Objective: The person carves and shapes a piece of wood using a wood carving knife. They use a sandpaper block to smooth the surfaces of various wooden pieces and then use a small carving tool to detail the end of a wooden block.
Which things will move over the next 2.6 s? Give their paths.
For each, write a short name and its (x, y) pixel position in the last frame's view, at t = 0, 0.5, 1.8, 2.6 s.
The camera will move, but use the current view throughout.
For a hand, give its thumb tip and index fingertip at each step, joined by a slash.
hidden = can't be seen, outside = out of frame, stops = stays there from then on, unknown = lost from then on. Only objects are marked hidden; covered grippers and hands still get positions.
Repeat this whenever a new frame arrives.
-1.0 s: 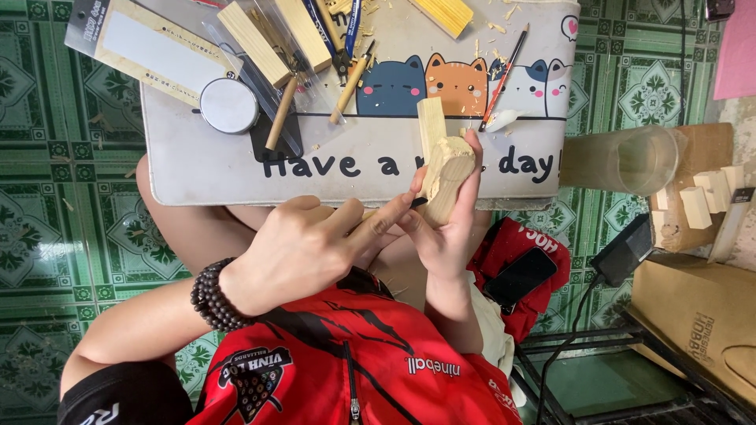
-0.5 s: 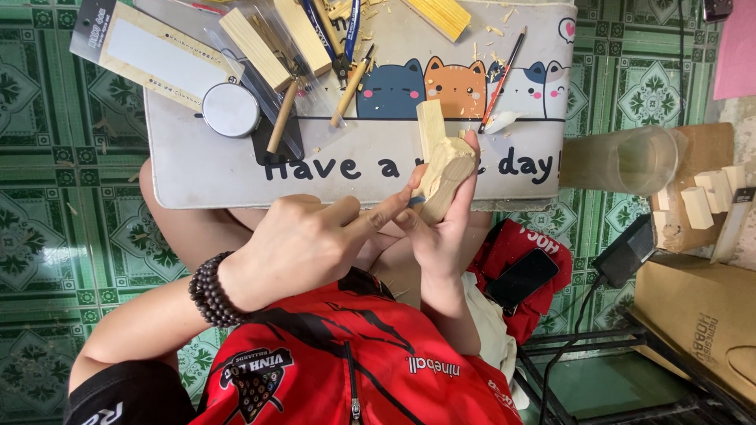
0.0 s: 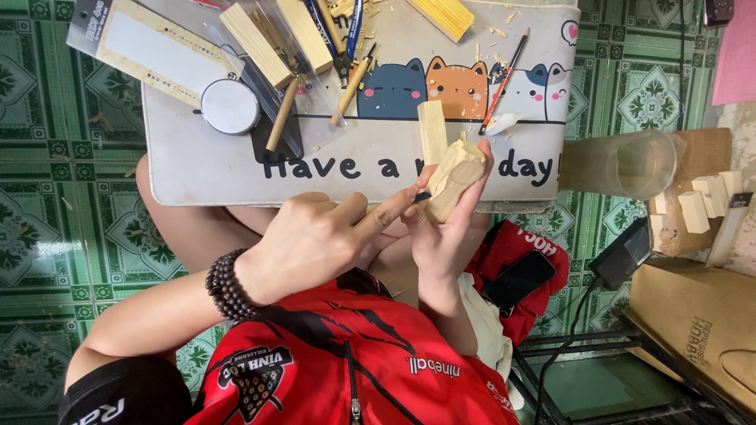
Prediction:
partly carved wooden piece: (455, 178) (455, 183) (447, 181) (435, 179)
left hand: (394, 233)/(411, 191) (382, 227)/(419, 193) (372, 225)/(412, 191) (373, 218)/(406, 183)
right hand: (413, 204)/(480, 144) (411, 212)/(484, 146) (405, 203)/(467, 142) (401, 198)/(448, 139)

